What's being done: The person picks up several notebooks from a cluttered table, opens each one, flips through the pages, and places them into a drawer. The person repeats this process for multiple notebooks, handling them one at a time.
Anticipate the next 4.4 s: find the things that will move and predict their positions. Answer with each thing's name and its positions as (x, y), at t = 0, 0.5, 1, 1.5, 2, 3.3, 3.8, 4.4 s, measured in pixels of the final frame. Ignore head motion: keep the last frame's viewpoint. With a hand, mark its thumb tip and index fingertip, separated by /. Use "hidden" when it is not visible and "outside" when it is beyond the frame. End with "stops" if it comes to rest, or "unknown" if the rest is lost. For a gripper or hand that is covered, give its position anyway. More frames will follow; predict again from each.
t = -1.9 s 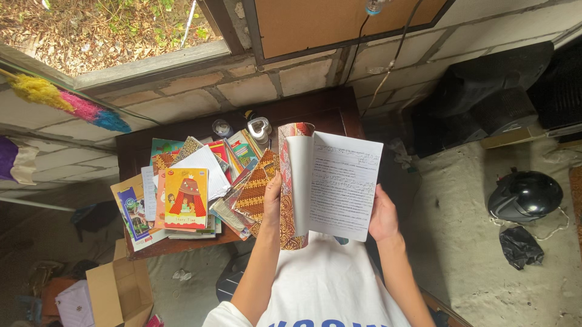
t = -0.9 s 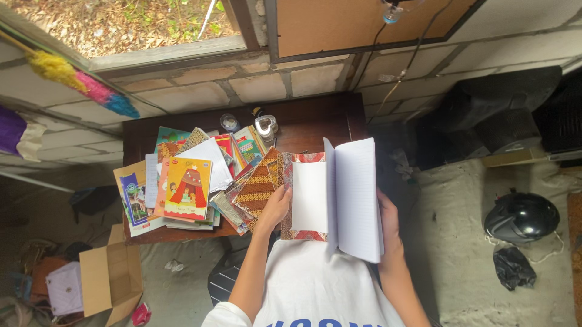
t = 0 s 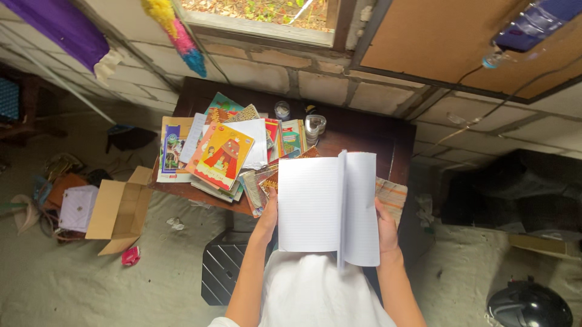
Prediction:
red batik-covered notebook: (328, 207) (312, 212) (315, 209) (331, 211) (329, 204) (340, 204) stops
left hand: (272, 189)/(289, 190) (262, 196)/(278, 198) (278, 189)/(292, 195) (289, 195)/(294, 197) (298, 186)/(312, 184) (306, 185)/(316, 190) (306, 188)/(319, 190) (306, 192)/(318, 194)
right hand: (375, 199)/(359, 193) (353, 199)/(338, 194) (350, 202)/(335, 202) (381, 209)/(368, 202) (380, 203)/(369, 199) (391, 206)/(376, 199) stops

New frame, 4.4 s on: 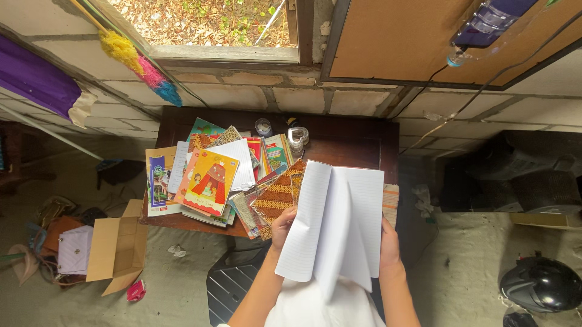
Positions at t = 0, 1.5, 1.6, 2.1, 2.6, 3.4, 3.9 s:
red batik-covered notebook: (331, 222) (334, 227) (335, 229) (340, 233) (346, 233) (363, 229) (370, 235)
left hand: (295, 211)/(307, 211) (298, 215)/(307, 219) (300, 215)/(308, 219) (306, 217)/(310, 225) (319, 217)/(334, 217) (321, 216)/(311, 205) (320, 222)/(317, 207)
right hand: (380, 213)/(365, 206) (383, 225)/(368, 217) (384, 227)/(368, 219) (389, 234)/(374, 225) (394, 237)/(379, 228) (420, 242)/(403, 236) (427, 251)/(404, 240)

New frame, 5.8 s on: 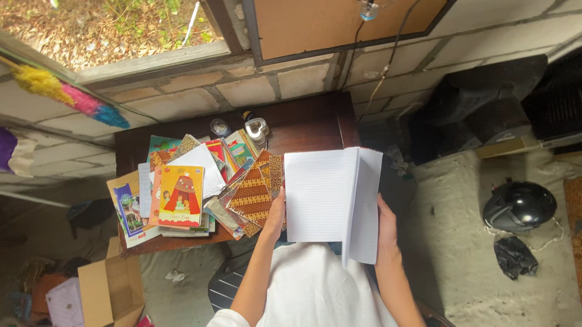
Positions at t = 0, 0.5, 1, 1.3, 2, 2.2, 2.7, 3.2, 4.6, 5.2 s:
red batik-covered notebook: (334, 200) (355, 205) (362, 236) (392, 298) outside outside outside outside outside outside
left hand: (282, 188)/(297, 197) (306, 178)/(318, 182) (342, 208)/(349, 211) (377, 261)/(383, 269) outside outside outside outside outside outside
right hand: (378, 195)/(360, 192) (400, 218)/(385, 213) (404, 287)/(394, 267) (381, 322)/(377, 307) outside outside outside outside outside outside

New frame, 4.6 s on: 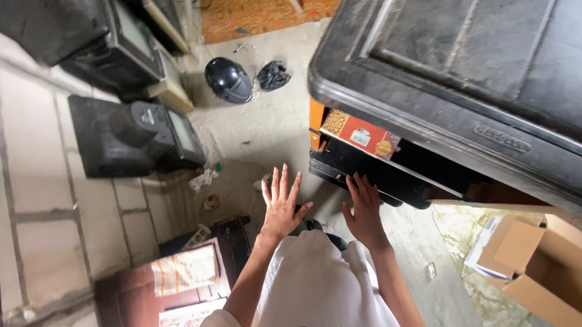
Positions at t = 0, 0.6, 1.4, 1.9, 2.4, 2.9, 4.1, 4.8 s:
red batik notebook with diamond pattern: (191, 317) (191, 317) (191, 317) (203, 313) (209, 307) outside outside (193, 318)
left hand: (311, 204)/(299, 173) (258, 269)/(231, 250) outside outside outside outside outside outside
right hand: (345, 204)/(349, 177) (291, 253)/(287, 222) outside outside outside outside outside outside

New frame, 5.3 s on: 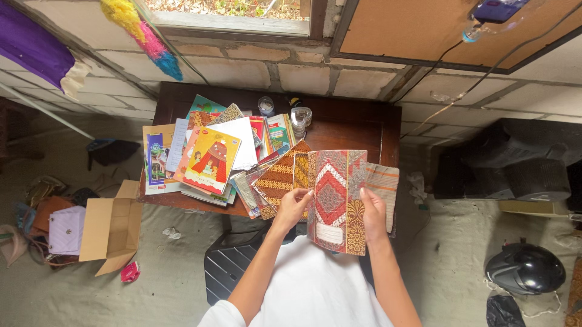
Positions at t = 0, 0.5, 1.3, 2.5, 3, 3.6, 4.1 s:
left hand: (311, 194)/(309, 194) (306, 192)/(306, 187) (313, 195)/(316, 188) (316, 199)/(317, 185) (295, 187)/(301, 191) (294, 195)/(302, 196) (296, 191)/(308, 190)
right hand: (362, 190)/(351, 187) (372, 194)/(356, 186) (364, 194)/(351, 191) (369, 195)/(355, 189) (385, 196)/(372, 189) (384, 197)/(374, 195) (380, 205)/(371, 198)

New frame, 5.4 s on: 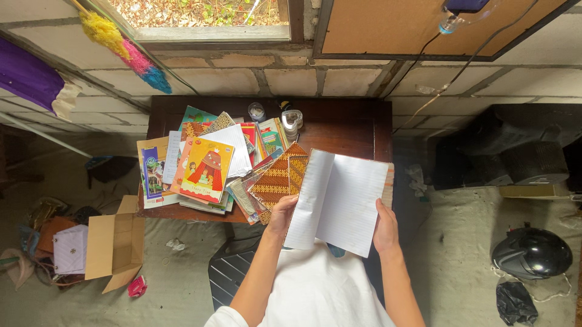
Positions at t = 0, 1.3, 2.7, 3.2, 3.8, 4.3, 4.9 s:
left hand: (294, 199)/(304, 197) (292, 193)/(284, 186) (294, 196)/(290, 188) (299, 195)/(295, 187) (290, 194)/(294, 190) (290, 195)/(294, 191) (288, 191)/(296, 195)
right hand: (380, 200)/(366, 197) (380, 196)/(367, 193) (378, 196)/(362, 189) (372, 195)/(358, 188) (367, 190)/(354, 184) (364, 193)/(350, 188) (380, 194)/(366, 193)

